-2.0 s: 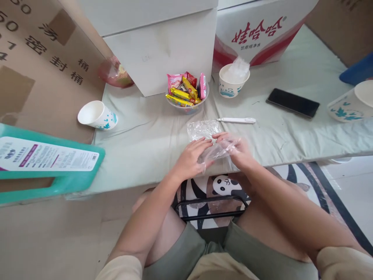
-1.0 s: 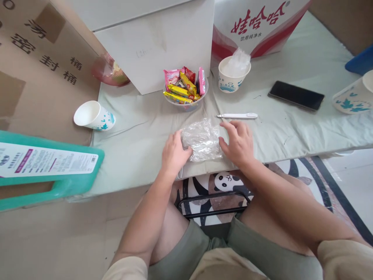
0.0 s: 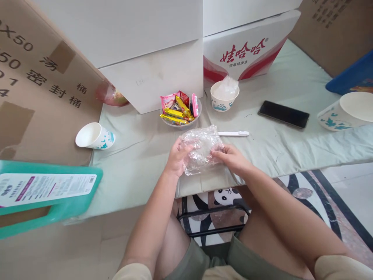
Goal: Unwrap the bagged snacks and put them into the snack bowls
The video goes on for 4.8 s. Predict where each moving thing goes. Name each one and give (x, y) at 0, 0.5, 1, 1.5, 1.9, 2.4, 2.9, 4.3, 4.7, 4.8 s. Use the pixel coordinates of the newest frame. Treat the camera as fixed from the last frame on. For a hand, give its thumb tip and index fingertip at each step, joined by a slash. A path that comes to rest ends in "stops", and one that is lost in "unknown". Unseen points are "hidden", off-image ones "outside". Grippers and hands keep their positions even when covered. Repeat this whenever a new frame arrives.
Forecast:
clear plastic wrap: (201, 149) (204, 154) (204, 151) (201, 156) (201, 153) (204, 156) (210, 150) (227, 88) (227, 92) hidden
left hand: (195, 146)/(190, 139) (201, 155)/(200, 150) (190, 151)/(191, 150) (193, 168)/(193, 167) (188, 152)/(186, 140) (193, 151)/(186, 142) (208, 149)/(209, 149) (223, 85)/(225, 86) (228, 87)/(229, 83) (226, 85)/(228, 80)
right hand: (209, 153)/(210, 155) (212, 154)/(210, 152) (216, 155)/(215, 149) (211, 166)/(209, 161) (214, 149)/(210, 135) (215, 158)/(212, 154) (212, 153)/(212, 151) (244, 120)/(240, 122) (238, 124)/(234, 128) (238, 124)/(235, 128)

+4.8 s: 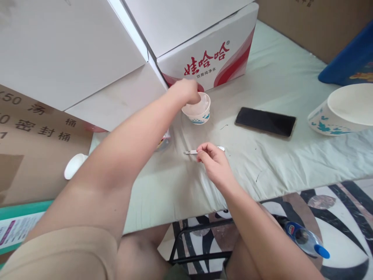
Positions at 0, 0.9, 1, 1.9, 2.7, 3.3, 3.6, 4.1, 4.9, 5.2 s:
paper cup stuffed with plastic wrap: (198, 110) (195, 110) (196, 109) (271, 58) (257, 23) (257, 23) (257, 23) hidden hidden hidden
clear bowl of yellow and pink snacks: (164, 140) (145, 137) (146, 137) (208, 102) (240, 80) (292, 45) (280, 32) (265, 37) stops
black smartphone: (265, 122) (265, 122) (265, 122) (265, 122) (265, 122) (265, 122) (265, 122) (258, 128) (266, 125) (269, 123)
left hand: (197, 100)/(196, 95) (147, 155)/(144, 136) (147, 154)/(145, 136) (200, 122)/(200, 107) (231, 101)/(232, 81) (251, 88)/(250, 52) (216, 102)/(214, 89) (145, 151)/(151, 158) (92, 184)/(93, 189) (84, 189)/(84, 197)
right hand: (197, 152)/(197, 155) (193, 121)/(187, 105) (196, 121)/(190, 108) (270, 66)/(274, 48) (287, 42)/(279, 40) (266, 80)/(265, 78) (268, 72)/(266, 71) (234, 139)/(227, 141) (91, 145)/(91, 138) (92, 141)/(95, 135)

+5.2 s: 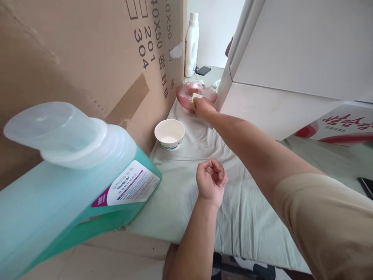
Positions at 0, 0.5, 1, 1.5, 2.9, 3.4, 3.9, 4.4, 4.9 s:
pink scalloped bowl: (196, 96) (200, 96) (299, 158) (299, 154) stops
bundle of green and brown snack bars: (197, 98) (208, 107) (297, 161) (300, 159) stops
clear plastic wrap: hidden (203, 106) (293, 160) hidden (300, 159) stops
plastic-wrapped pink snacks: (195, 87) (195, 87) (195, 87) (195, 87) (195, 87) (195, 87) (195, 87) (182, 107) (189, 133)
left hand: (211, 161)/(216, 172) (199, 162)/(209, 172) (215, 157)/(229, 168) (211, 159)/(222, 169) (211, 158)/(219, 169) (240, 166)/(247, 176) (219, 157)/(223, 163) (214, 148)/(216, 157) (229, 158)/(232, 169)
right hand: (191, 110)/(193, 105) (221, 137)/(225, 138) (316, 189)/(312, 193) (307, 177)/(301, 175) (325, 279)/(311, 266) outside (238, 134)/(223, 138) (181, 94)/(184, 91) (186, 124)/(189, 124)

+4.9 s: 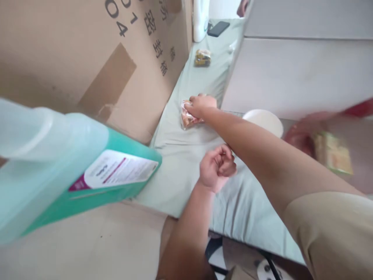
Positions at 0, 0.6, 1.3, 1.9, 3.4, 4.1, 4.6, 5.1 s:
bundle of green and brown snack bars: (333, 152) (333, 152) (333, 152) (335, 141) (285, 188) (296, 189) (296, 192) (300, 195)
clear plastic wrap: (333, 152) (333, 152) (333, 152) (335, 141) (287, 183) (299, 187) (298, 188) (304, 192)
plastic-wrapped pink snacks: (191, 116) (293, 223) (265, 186) (262, 185) (252, 185) stops
white and green snack packet: (188, 105) (307, 198) (262, 159) (255, 157) (268, 164) stops
white utility knife: (366, 201) (366, 201) (367, 200) (348, 163) outside outside outside outside
left hand: (224, 150)/(227, 161) (315, 223)/(305, 199) (272, 174)/(261, 156) (262, 173)/(253, 158) (345, 219)/(309, 190) (326, 215)/(310, 185) (308, 216)/(319, 208) (330, 230)/(323, 215)
right hand: (187, 106)/(191, 106) (335, 211)/(320, 190) outside/(359, 196) (364, 171)/(340, 152) outside/(366, 225) outside/(337, 222) outside/(347, 232) outside/(358, 249)

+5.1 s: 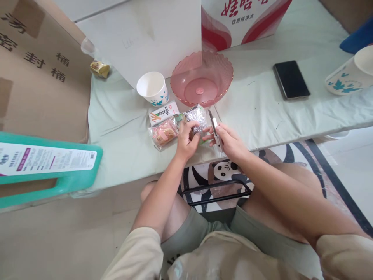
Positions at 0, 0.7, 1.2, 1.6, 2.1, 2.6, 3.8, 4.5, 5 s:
bundle of green and brown snack bars: (195, 123) (192, 120) (193, 122) (195, 126) (199, 132) (200, 134) (203, 128) (201, 129) (204, 131)
clear plastic wrap: (196, 120) (192, 117) (193, 120) (195, 124) (198, 129) (200, 131) (204, 128) (201, 129) (199, 130)
white utility knife: (216, 131) (210, 122) (208, 124) (224, 129) (231, 123) (244, 116) stops
left hand: (200, 132)/(199, 126) (198, 129)/(193, 121) (198, 130)/(194, 123) unknown
right hand: (212, 124)/(210, 133) (206, 120)/(202, 130) (206, 128)/(209, 139) (222, 130)/(226, 141) (235, 127)/(228, 123) (211, 143)/(207, 128) (228, 121)/(224, 124) (216, 135)/(204, 121) (220, 131)/(217, 132)

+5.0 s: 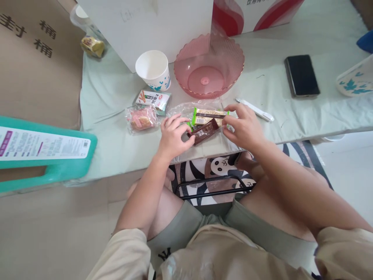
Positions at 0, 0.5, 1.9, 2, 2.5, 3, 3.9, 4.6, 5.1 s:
bundle of green and brown snack bars: (207, 124) (206, 126) (210, 124) (210, 123) (227, 120) (258, 59) (206, 80) stops
clear plastic wrap: (201, 123) (200, 128) (198, 128) (197, 128) (198, 130) (202, 132) (200, 133) (205, 130) (205, 135)
left hand: (192, 136)/(190, 136) (184, 129)/(184, 124) (185, 122)/(182, 121) (184, 122)/(181, 121) (178, 124)/(178, 121) (182, 123)/(181, 121) (178, 135)/(182, 119) (182, 129)/(188, 134) (179, 129)/(185, 135)
right hand: (224, 126)/(221, 126) (220, 132)/(221, 134) (213, 138)/(212, 111) (213, 137)/(214, 106) (223, 135)/(233, 98) (236, 87)/(284, 14) (224, 160)/(220, 148) (228, 154)/(222, 135) (228, 153)/(222, 140)

